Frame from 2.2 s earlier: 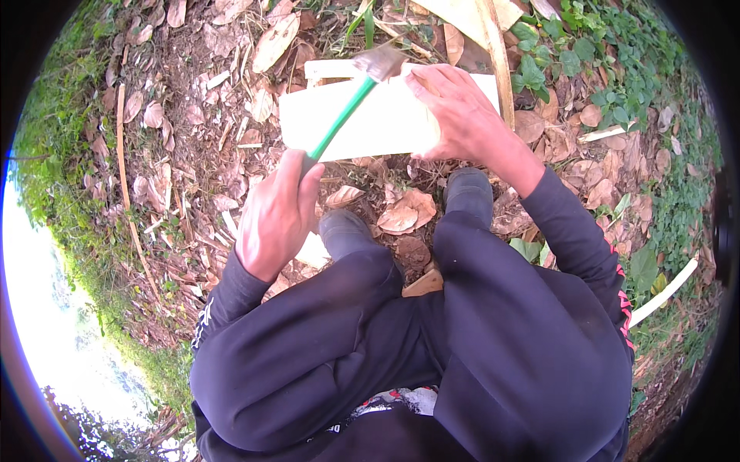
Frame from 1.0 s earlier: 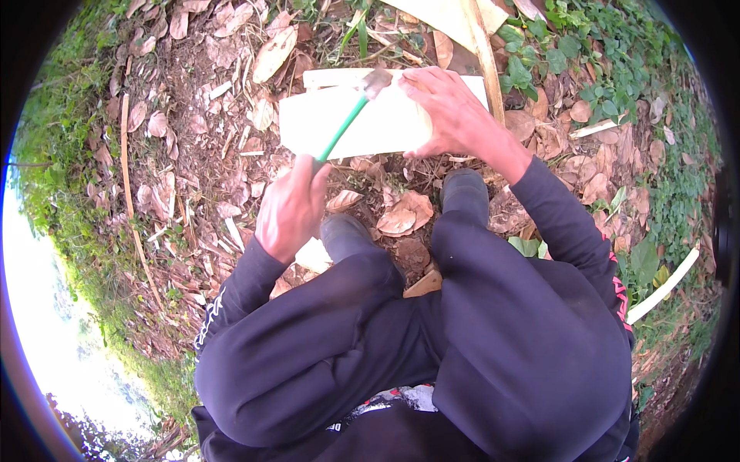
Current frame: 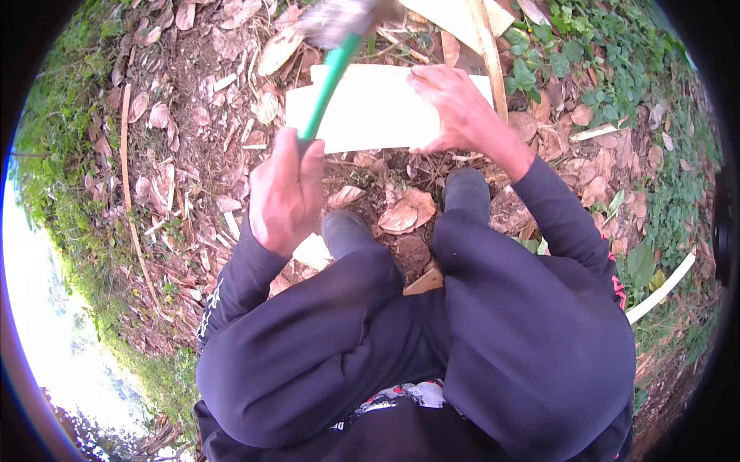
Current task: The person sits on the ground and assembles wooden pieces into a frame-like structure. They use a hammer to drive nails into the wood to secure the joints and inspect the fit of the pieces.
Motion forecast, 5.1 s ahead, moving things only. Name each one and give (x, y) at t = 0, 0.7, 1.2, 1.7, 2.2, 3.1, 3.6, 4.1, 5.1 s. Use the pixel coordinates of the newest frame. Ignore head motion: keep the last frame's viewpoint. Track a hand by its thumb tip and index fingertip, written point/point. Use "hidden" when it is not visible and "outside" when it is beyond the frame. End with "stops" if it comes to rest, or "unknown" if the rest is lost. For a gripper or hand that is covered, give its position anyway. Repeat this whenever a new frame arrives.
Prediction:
green-handled claw hammer: (327, 90) (230, 164) (253, 171) (252, 173) (231, 179) (257, 160) (292, 155) (320, 123) (345, 123)
wide pale wooden board: (382, 113) (383, 119) (390, 134) (396, 156) (372, 111) (388, 96) (388, 95) (387, 96) (381, 95)
narrow wooden batten: hidden hidden hidden (388, 149) (366, 134) hidden hidden hidden hidden
left hand: (320, 151)/(309, 154) (250, 188)/(260, 195) (268, 194)/(275, 205) (267, 197)/(274, 207) (250, 202)/(262, 208) (271, 198)/(281, 205) (298, 192)/(306, 201) (306, 172)/(302, 171) (311, 148)/(304, 128)
right hand: (418, 145)/(410, 73) (418, 154)/(415, 98) (429, 144)/(416, 126) (434, 157)/(425, 140) (451, 127)/(431, 97) (419, 74)/(416, 59) (415, 126)/(415, 63) (428, 138)/(425, 71) (447, 135)/(438, 68)

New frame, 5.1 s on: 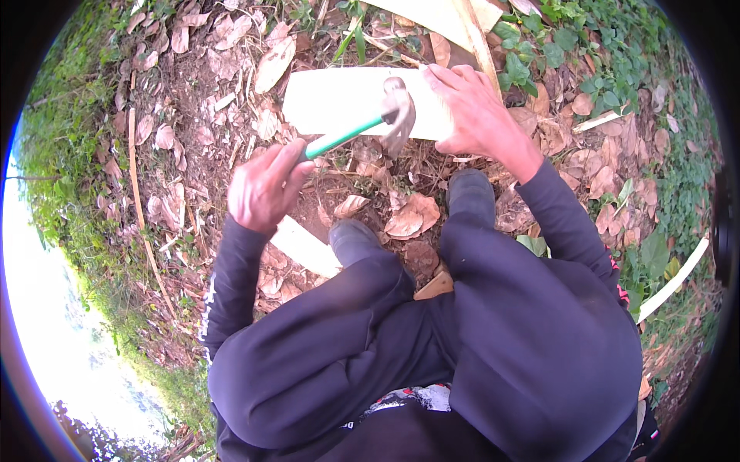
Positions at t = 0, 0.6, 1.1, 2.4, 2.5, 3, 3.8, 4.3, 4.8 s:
green-handled claw hammer: (343, 134) (333, 109) (343, 112) (341, 93) (328, 76) (341, 89) (305, 71) (352, 114) (335, 89)
left hand: (311, 161)/(304, 142) (298, 125)/(288, 113) (302, 132)/(296, 114) (303, 127)/(300, 134) (301, 124)/(296, 127) (313, 117)/(302, 129) (289, 122)/(283, 117) (321, 142)/(303, 137) (295, 114)/(282, 119)

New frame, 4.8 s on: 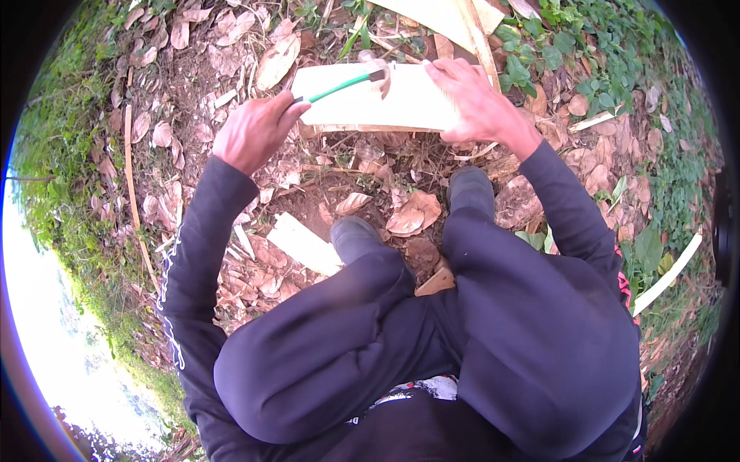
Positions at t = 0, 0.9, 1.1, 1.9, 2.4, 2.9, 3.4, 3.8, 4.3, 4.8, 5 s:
green-handled claw hammer: (339, 88) (237, 188) (247, 184) (247, 200) (247, 200) (247, 200) (251, 185) (247, 206) stops
wide pale wooden board: (387, 96) (374, 138) (373, 134) (388, 151) (386, 155) (381, 159) (382, 144) (361, 152) (363, 215) (348, 221) (353, 204)
narrow wooden batten: hidden (373, 131) (372, 128) (389, 142) (386, 144) (395, 141) (392, 137) (376, 141) (370, 203) (354, 208) (361, 196)
left hand: (299, 112)/(285, 117) (247, 207)/(249, 211) (257, 206)/(254, 211) (346, 164)/(354, 133) (352, 172)/(354, 141) (357, 179)/(344, 176) (262, 203)/(246, 202) (280, 187)/(257, 159) (264, 183)/(306, 164) (235, 220)/(276, 189) (238, 214)/(261, 181)
right hand: (447, 128)/(432, 65) (443, 120)/(424, 98) (442, 124)/(419, 103) (444, 143)/(429, 117) (432, 152)/(428, 124) (431, 154)/(437, 132) (443, 148)/(445, 123) (434, 171)/(440, 144) (411, 264)/(413, 226) (407, 219)/(405, 221) (411, 202)/(420, 201)

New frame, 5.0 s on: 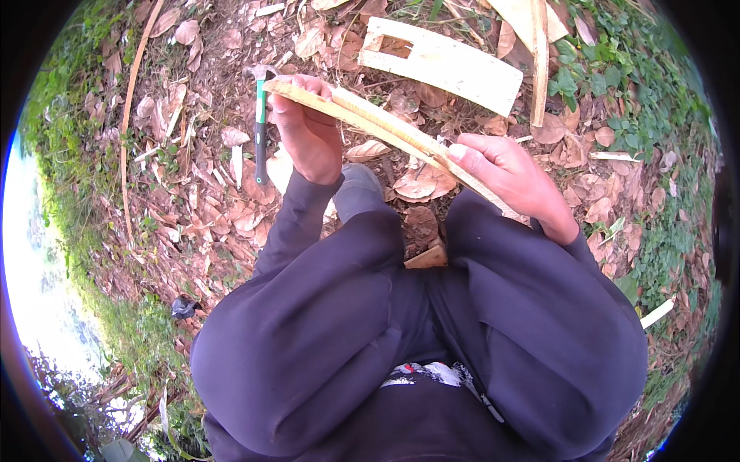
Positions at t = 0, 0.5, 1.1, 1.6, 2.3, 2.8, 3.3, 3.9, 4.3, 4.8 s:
wide pale wooden board: (393, 135) (378, 152) (377, 153) (369, 138) (403, 183) (395, 109) (396, 113) (414, 112) (351, 94) (376, 104)
narrow wooden batten: (405, 129) (406, 181) (354, 176) (352, 155) (345, 156) (429, 147) (432, 139) (447, 152) (390, 148) (391, 139)
left hand: (260, 105)/(294, 84) (309, 66)/(306, 38) (307, 79)/(300, 38) (312, 87)/(278, 47) (360, 65)/(392, 60) (399, 51)/outside (411, 67)/outside (444, 96)/outside (302, 47)/outside (343, 37)/outside
right hand: (453, 153)/(456, 160) (445, 164)/(412, 107) (414, 176)/(435, 145) (419, 183)/(443, 163) (425, 167)/(432, 136) (419, 59)/(408, 80) (406, 69)/(402, 62) (413, 38)/(413, 50) (468, 81)/(460, 102) (451, 140)/(451, 112)

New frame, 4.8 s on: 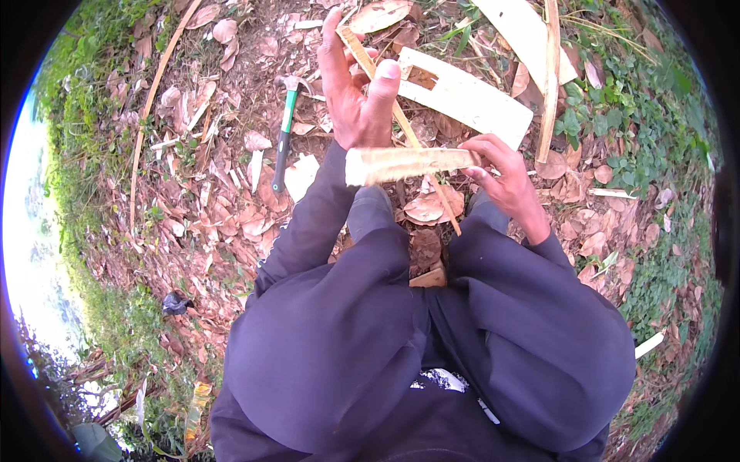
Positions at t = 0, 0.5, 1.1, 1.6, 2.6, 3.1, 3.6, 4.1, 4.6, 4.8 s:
wide pale wooden board: (407, 129) (412, 142) (439, 196) (464, 187) (423, 192) (375, 181) (390, 155) (484, 107) (489, 138) (471, 145)
narrow wooden batten: (410, 163) (424, 123) (421, 151) (460, 116) (401, 133) (383, 128) (410, 120) (450, 136) (478, 183) (449, 177)
left hand: (387, 65)/(334, 16) (386, 56)/(352, 31) (423, 102)/(438, 115) (413, 81)/(429, 90) (383, 52)/(410, 85) (346, 50)/(355, 72) (333, 40)/(330, 50) (413, 151)/(417, 108) (426, 150)/(446, 140) (443, 154)/(450, 122)
right hand: (465, 169)/(467, 144) (466, 176)/(461, 159) (449, 198)/(455, 176) (490, 165)/(489, 156) (462, 172)/(463, 205) (427, 166)/(427, 201) (438, 155)/(440, 169) (469, 164)/(498, 144) (499, 133)/(514, 99) (470, 135)/(485, 105)

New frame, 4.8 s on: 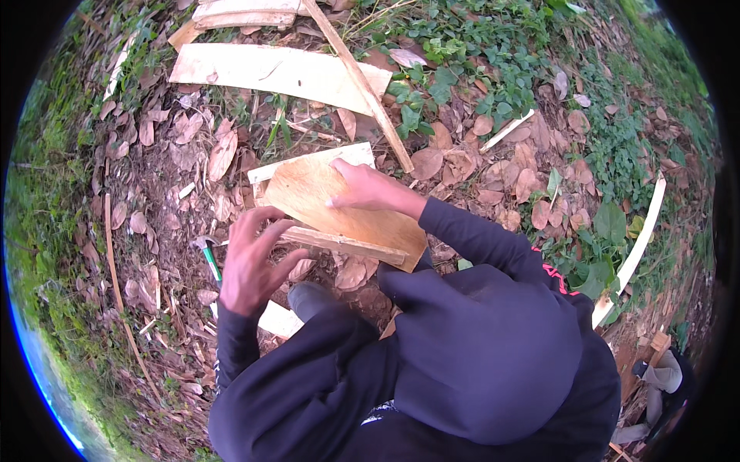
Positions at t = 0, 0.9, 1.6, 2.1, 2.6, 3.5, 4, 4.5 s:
wide pale wooden board: (341, 208) (350, 216) (352, 216) (349, 216) (351, 216) (351, 216) (360, 215) (358, 215)
narrow wooden batten: (341, 244) (360, 244) stops
right hand: (331, 203)/(334, 167) (351, 206)/(347, 173) (351, 206)/(347, 175) (352, 204)/(346, 174) (352, 205)/(347, 175) (347, 207)/(342, 177) stops

